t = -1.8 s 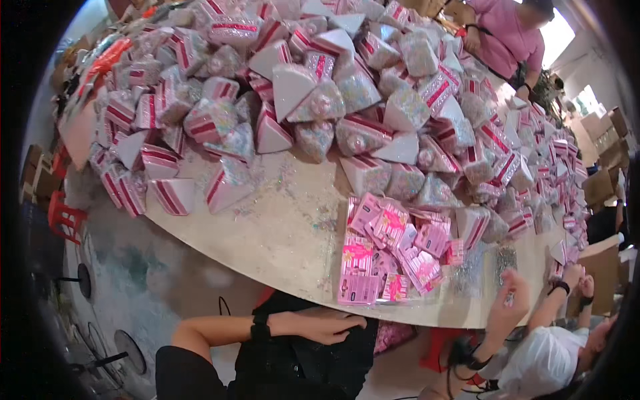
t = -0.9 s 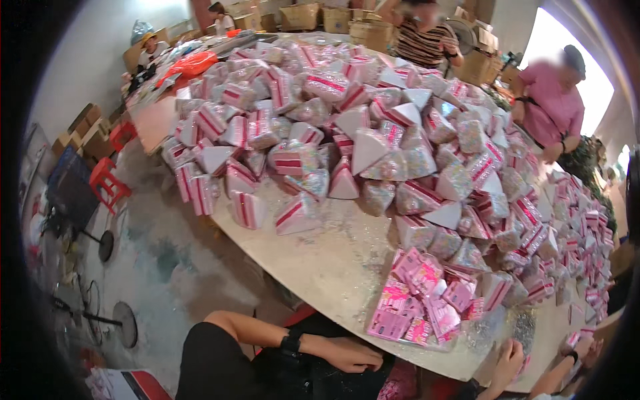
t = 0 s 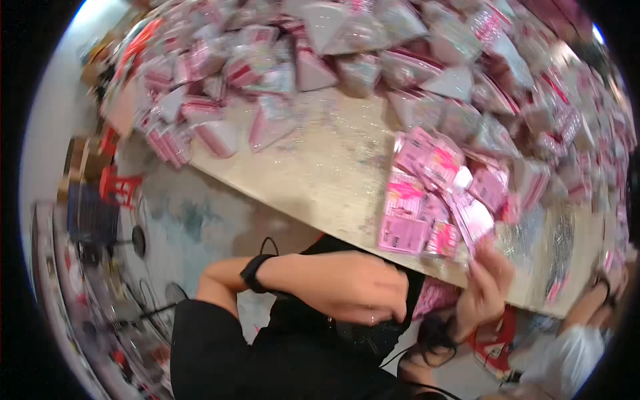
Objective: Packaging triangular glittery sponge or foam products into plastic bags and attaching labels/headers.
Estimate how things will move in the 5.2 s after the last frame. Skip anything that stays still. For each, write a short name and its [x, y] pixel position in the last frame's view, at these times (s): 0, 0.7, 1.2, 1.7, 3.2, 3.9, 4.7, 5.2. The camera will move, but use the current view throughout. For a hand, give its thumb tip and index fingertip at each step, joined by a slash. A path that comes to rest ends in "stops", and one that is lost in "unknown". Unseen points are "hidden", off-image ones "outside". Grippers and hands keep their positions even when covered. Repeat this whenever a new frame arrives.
pink header card: [413, 149] [422, 157] [425, 177] [473, 165] [433, 168] stops
left hand: [381, 318]/[396, 317] [422, 200]/[446, 176] [411, 199]/[410, 196] [468, 189]/[474, 183] [474, 299]/[502, 276] [457, 260]/[477, 249] [465, 239]/[473, 233] [451, 290]/[473, 283]
right hand: [467, 261]/[472, 254] [447, 277]/[459, 268] [489, 260]/[496, 252] [512, 242]/[525, 225] [503, 288]/[535, 252] [468, 262]/[480, 267] [465, 245]/[485, 249] [443, 299]/[469, 279]

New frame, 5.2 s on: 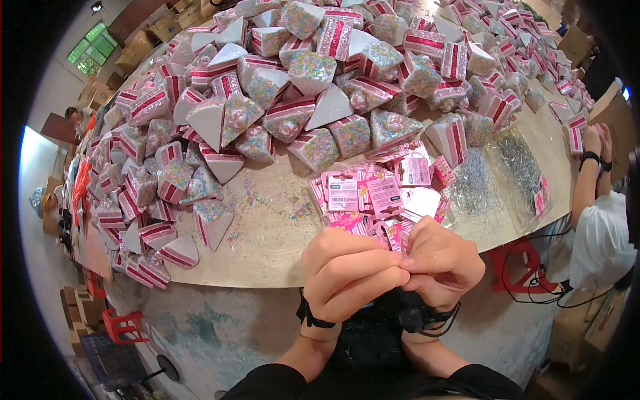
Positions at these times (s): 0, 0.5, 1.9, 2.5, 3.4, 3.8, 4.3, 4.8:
glittery cake-slice ornament: [213, 221] [213, 221] [236, 217] [322, 252] [322, 252] [322, 252] [307, 249] [311, 260]
small metal pin with hanging loop: hidden hidden [455, 220] [332, 335] [310, 317] [323, 305] hidden hidden
left hand: [400, 280]/[406, 267] [402, 279]/[407, 272] [239, 222]/[212, 194] [327, 335]/[322, 343] [308, 324]/[301, 320] [327, 319]/[315, 293] [312, 264]/[293, 224] [324, 269]/[301, 238]
right hand: [391, 293]/[404, 265] [405, 267]/[413, 263] [451, 223]/[464, 220] [342, 324]/[351, 330] [330, 325]/[326, 319] [338, 311]/[341, 297] [378, 252]/[385, 244] [355, 260]/[357, 256]

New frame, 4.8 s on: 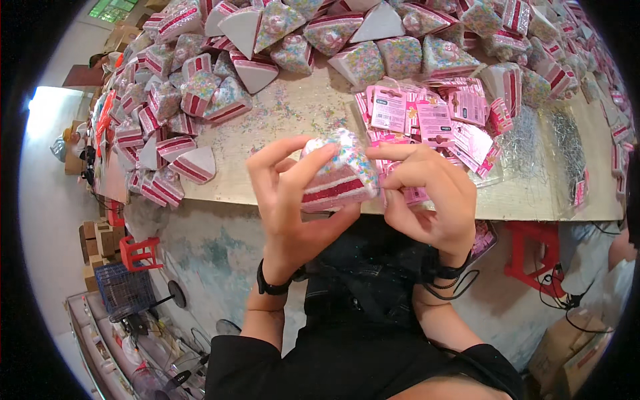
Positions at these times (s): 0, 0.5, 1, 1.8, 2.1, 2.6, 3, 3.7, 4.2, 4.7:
glittery cake-slice ornament: [338, 174] [354, 189] [357, 175] [435, 132] [429, 155] [429, 155] [429, 155] [429, 155] [420, 138] [411, 144]
small metal pin with hanging loop: hidden hidden hidden hidden hidden [425, 226] [420, 209] [476, 187] [460, 180] [448, 174]
left hand: [350, 192]/[330, 144] [375, 227]/[344, 181] [350, 194]/[387, 204] [451, 220]/[470, 202] [428, 235]/[452, 228] [400, 234]/[411, 235] [415, 221]/[402, 225] [429, 190]/[442, 127] [410, 150]/[383, 120] [418, 156]/[365, 138]
right hand: [388, 185]/[392, 178] [418, 177]/[427, 174] [407, 187]/[418, 179] [497, 196]/[498, 191] [452, 218]/[454, 216] [431, 229]/[431, 229] [422, 224]/[431, 209] [478, 184]/[486, 184] [467, 183]/[472, 177] [460, 180]/[463, 173]

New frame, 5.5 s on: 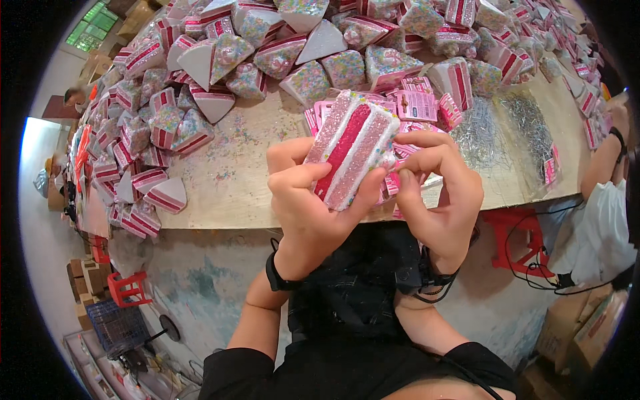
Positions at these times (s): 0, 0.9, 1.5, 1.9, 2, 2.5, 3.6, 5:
glittery cake-slice ornament: [352, 148] [343, 158] [347, 151] [338, 143] [338, 143] [338, 143] [349, 157] [343, 150]
small metal pin with hanging loop: [396, 170] [380, 171] hidden hidden hidden [351, 200] [382, 169] [372, 182]
left hand: [381, 177]/[323, 158] [352, 162]/[326, 136] [377, 172]/[355, 125] [382, 243]/[388, 215] [376, 243]/[382, 222] [353, 204]/[341, 199] [364, 187]/[330, 140] [341, 183]/[337, 159]
right hand: [400, 176]/[407, 168] [387, 182]/[388, 171] [416, 180]/[406, 183] [388, 231]/[388, 229] [386, 233]/[385, 232] [356, 212]/[355, 195] [388, 172]/[381, 160] [386, 177]/[373, 173]

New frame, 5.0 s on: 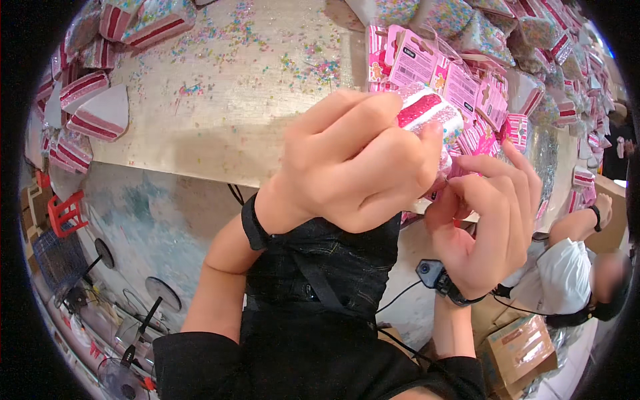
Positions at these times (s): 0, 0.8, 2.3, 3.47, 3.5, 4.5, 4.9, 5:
glittery cake-slice ornament: [425, 122] [427, 127] [432, 137] [421, 135] [421, 136] [426, 140] [396, 124] [391, 120]
left hand: [401, 163]/[425, 137] [395, 168]/[426, 134] [414, 175]/[430, 122] [414, 163]/[431, 114] [415, 164]/[432, 116] [423, 168]/[422, 126] [403, 157]/[405, 112] [399, 156]/[395, 104]
right hand: [459, 181]/[461, 179] [440, 194]/[476, 137] [447, 181]/[450, 161] [449, 167]/[447, 124] [451, 168]/[448, 127] [452, 181]/[445, 131] [432, 171]/[434, 118] [425, 169]/[434, 107]

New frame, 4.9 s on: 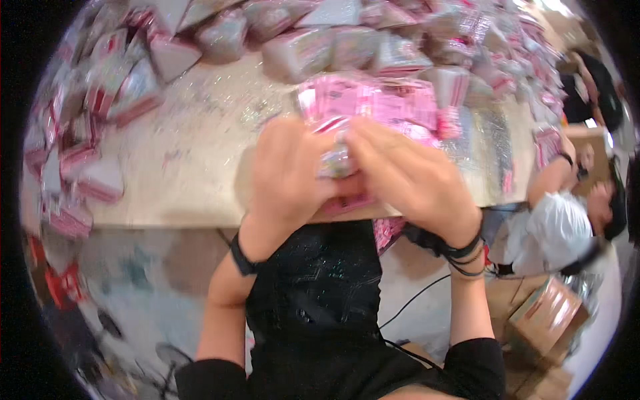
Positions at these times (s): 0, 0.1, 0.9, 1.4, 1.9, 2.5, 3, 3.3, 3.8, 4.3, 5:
glittery cake-slice ornament: [335, 148] [330, 146] [557, 147] hidden hidden hidden hidden hidden hidden hidden hidden
small metal pin: hidden hidden hidden hidden hidden hidden hidden [519, 133] [515, 144] [477, 131] [456, 110]
left hand: [351, 173]/[336, 137] [347, 173]/[327, 133] [332, 148]/[343, 141] [332, 150]/[342, 142] [336, 153]/[346, 147] [336, 158]/[349, 149] [339, 159]/[349, 151] [339, 161]/[351, 153] [344, 161]/[350, 155] [348, 158]/[348, 153] [386, 136]/[393, 84]
right hand: [374, 177]/[359, 135] [367, 177]/[355, 126] [557, 156]/[566, 149] [498, 155]/[503, 146] [547, 156]/[547, 155] [517, 150]/[519, 144] [501, 135]/[504, 132] [522, 137]/[520, 134] [516, 152]/[515, 146] [479, 142]/[481, 129] [461, 113]/[458, 107]

